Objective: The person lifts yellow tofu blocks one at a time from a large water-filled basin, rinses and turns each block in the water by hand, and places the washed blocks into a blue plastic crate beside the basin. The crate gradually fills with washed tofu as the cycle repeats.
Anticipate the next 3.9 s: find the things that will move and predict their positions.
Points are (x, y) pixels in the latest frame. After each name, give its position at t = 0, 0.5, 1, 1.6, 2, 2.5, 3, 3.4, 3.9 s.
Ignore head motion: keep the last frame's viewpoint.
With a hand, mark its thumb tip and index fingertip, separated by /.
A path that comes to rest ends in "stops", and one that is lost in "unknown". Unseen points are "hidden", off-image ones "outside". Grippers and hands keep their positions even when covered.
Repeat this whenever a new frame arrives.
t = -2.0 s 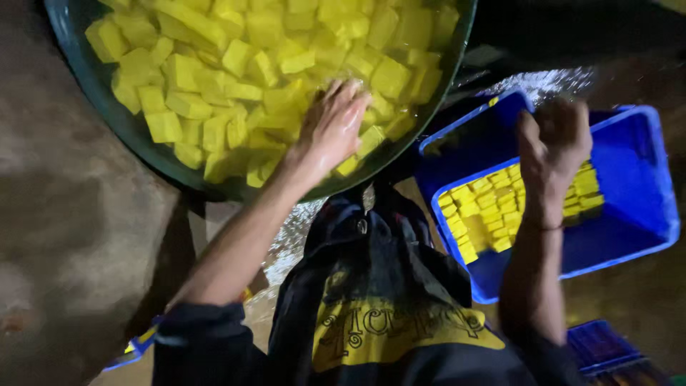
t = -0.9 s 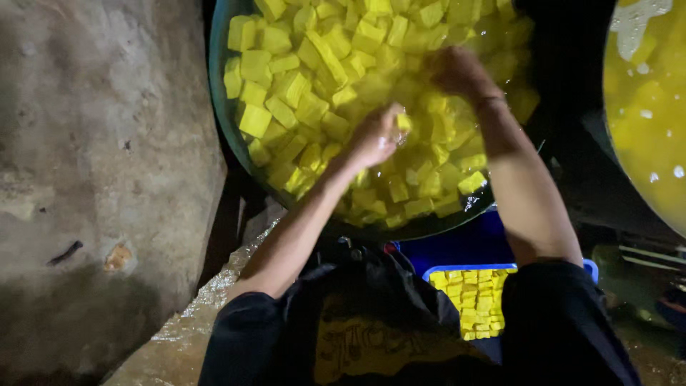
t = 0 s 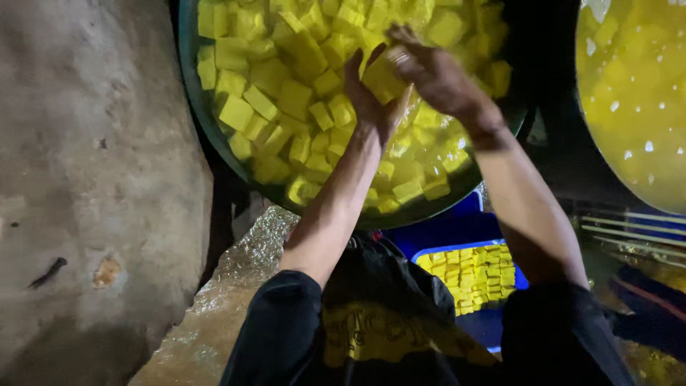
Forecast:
stack of yellow tofu blocks: (384, 77) (318, 46) (334, 68) (457, 151) (468, 307) (392, 296) hidden hidden hidden
stack of yellow tofu blocks: hidden hidden hidden hidden hidden hidden hidden (400, 152) (375, 118)
left hand: (358, 55)/(381, 47) (280, 43)/(306, 19) (302, 61)/(322, 43) (432, 119)/(462, 116) (479, 267)/(472, 255) (436, 255)/(426, 232) (362, 183)/(365, 158) (401, 153)/(408, 138) (376, 129)/(379, 116)
right hand: (397, 64)/(402, 29) (404, 108)/(408, 97) (394, 119)/(398, 98) (466, 164)/(525, 128) (473, 310)/(475, 286) (395, 267)/(412, 289) (469, 209)/(483, 208) (424, 154)/(424, 149) (377, 74)/(383, 58)

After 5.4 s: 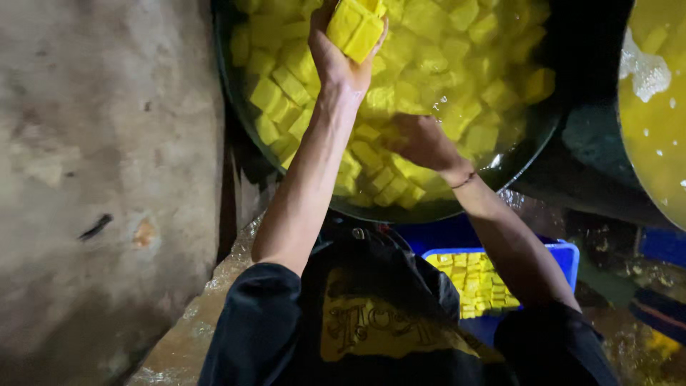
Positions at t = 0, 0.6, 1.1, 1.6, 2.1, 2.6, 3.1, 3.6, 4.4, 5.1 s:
stack of yellow tofu blocks: (356, 27) (330, 43) (374, 67) (479, 149) (435, 282) (431, 260) hidden hidden hidden hidden
stack of yellow tofu blocks: hidden hidden hidden hidden hidden hidden hidden (370, 74) (387, 42) (355, 9)
left hand: (320, 7)/outside (296, 34)/(315, 9) (346, 45)/(369, 30) (462, 115)/(485, 116) (513, 242)/(510, 233) (405, 165)/(416, 147) (405, 137)/(402, 135) (389, 77)/(395, 55) (373, 13)/(382, 9) outside
right hand: (391, 140)/(393, 128) (376, 115)/(383, 88) (422, 120)/(418, 114) (481, 159)/(546, 135) (449, 281)/(441, 267) (413, 239)/(437, 228) (441, 119)/(439, 111) (430, 17)/(430, 12) (419, 49)/(420, 33) (442, 128)/(447, 117)

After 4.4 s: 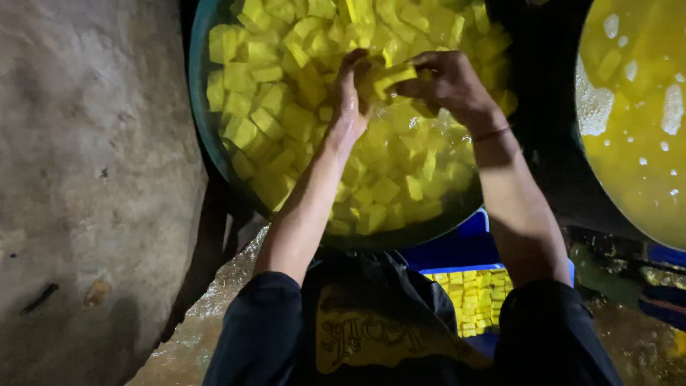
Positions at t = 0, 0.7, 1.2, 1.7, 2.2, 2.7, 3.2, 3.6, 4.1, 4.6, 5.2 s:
stack of yellow tofu blocks: (373, 80) (341, 55) (310, 60) (380, 101) (495, 224) (416, 325) hidden hidden hidden hidden hidden
stack of yellow tofu blocks: hidden hidden hidden hidden hidden hidden hidden hidden (453, 142) (439, 107) (454, 111)
left hand: (358, 57)/(366, 52) (307, 32)/(330, 17) (276, 54)/(284, 25) (362, 78)/(369, 58) (496, 190)/(514, 185) (487, 271)/(476, 252) (399, 196)/(416, 185) (424, 187)/(432, 171) (460, 139)/(463, 111) (436, 86)/(443, 77) (434, 80)/(457, 69)
right hand: (400, 90)/(401, 75) (432, 154)/(437, 143) (346, 101)/(335, 94) (403, 130)/(411, 111) (500, 243)/(540, 203) (415, 304)/(414, 300) (480, 259)/(495, 256) (471, 164)/(467, 148) (499, 97)/(510, 76) (487, 102)/(490, 82) (471, 98)/(473, 78)

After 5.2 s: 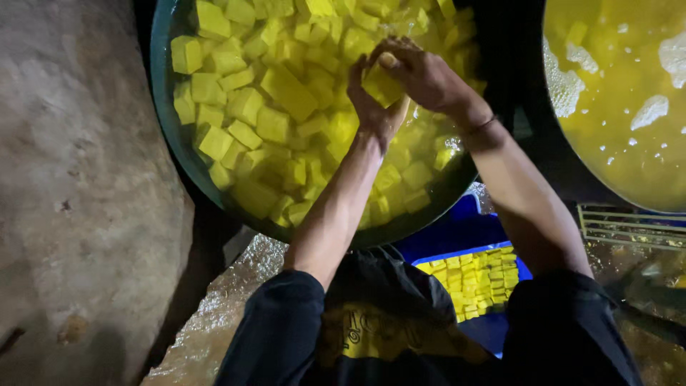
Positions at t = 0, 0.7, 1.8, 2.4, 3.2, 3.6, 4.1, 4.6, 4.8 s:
stack of yellow tofu blocks: (384, 81) (331, 59) (457, 160) (415, 310) hidden hidden hidden hidden hidden
stack of yellow tofu blocks: hidden hidden hidden hidden hidden (357, 108) (328, 64) (317, 43) (315, 45)
left hand: (361, 52)/(382, 38) (294, 46)/(312, 25) (454, 128)/(473, 120) (454, 258)/(452, 241) (331, 156)/(337, 146) (352, 115)/(355, 96) (339, 87)/(336, 61) (298, 16)/(305, 5) (291, 16)/outside
right hand: (395, 65)/(393, 44) (392, 69)/(396, 56) (463, 183)/(476, 134) (406, 280)/(424, 294) (396, 131)/(395, 114) (407, 115)/(399, 102) (360, 28)/outside (351, 42)/(350, 27) (311, 47)/(322, 18)

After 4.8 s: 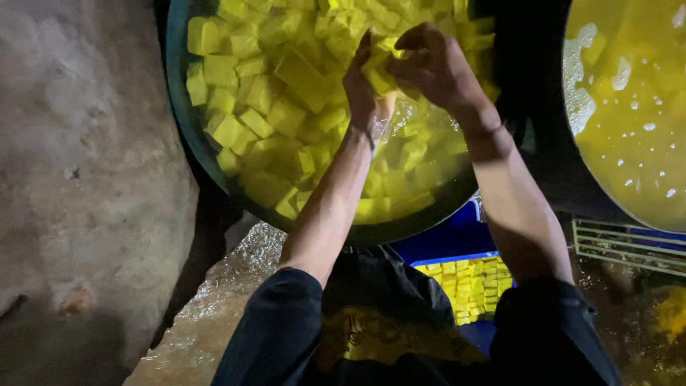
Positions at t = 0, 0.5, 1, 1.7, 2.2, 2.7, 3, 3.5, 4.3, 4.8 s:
stack of yellow tofu blocks: (382, 69) (362, 60) (363, 67) (298, 45) (342, 73) (460, 158) (525, 306) (407, 278) hidden hidden
left hand: (362, 39)/(375, 14) (332, 41)/(358, 42) (341, 61)/(367, 36) (260, 34)/(282, 13) (317, 59)/(335, 36) (448, 136)/(469, 132) (516, 266)/(506, 245) (490, 247)/(489, 214) (357, 181)/(361, 179) (360, 145)/(364, 138)
right hand: (382, 72)/(394, 45) (387, 92)/(392, 58) (371, 80)/(382, 38) (345, 120)/(345, 102) (372, 118)/(377, 95) (455, 181)/(492, 143) (522, 322)/(516, 289) (403, 240)/(410, 243) (397, 183)/(401, 163) (394, 99)/(412, 88)

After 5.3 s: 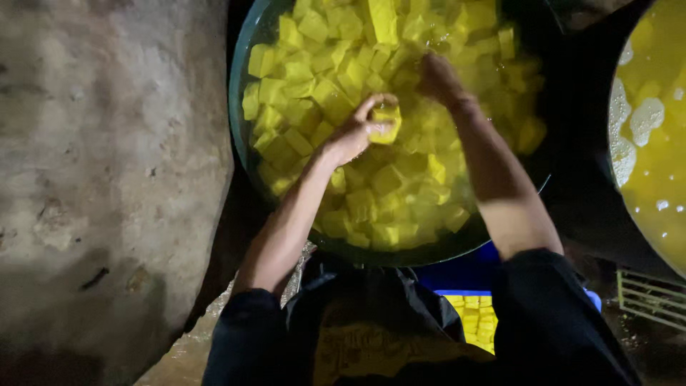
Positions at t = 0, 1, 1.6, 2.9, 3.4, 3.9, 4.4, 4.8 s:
stack of yellow tofu blocks: (384, 122) (365, 79) (307, 81) (532, 296) (455, 302) hidden hidden hidden
yellow tofu block: hidden hidden hidden hidden hidden hidden (422, 193) (412, 142)
left hand: (391, 125)/(394, 104) (331, 59)/(356, 45) (266, 64)/(289, 48) (532, 259)/(532, 250) (504, 283)/(502, 264) (372, 226)/(378, 215) (405, 194)/(415, 187) (407, 144)/(413, 127)
right hand: (410, 69)/(410, 51) (433, 147)/(442, 138) (357, 114)/(354, 94) (539, 320)/(539, 278) (457, 269)/(460, 274) (519, 263)/(531, 259) (452, 212)/(446, 182) (441, 115)/(463, 109)

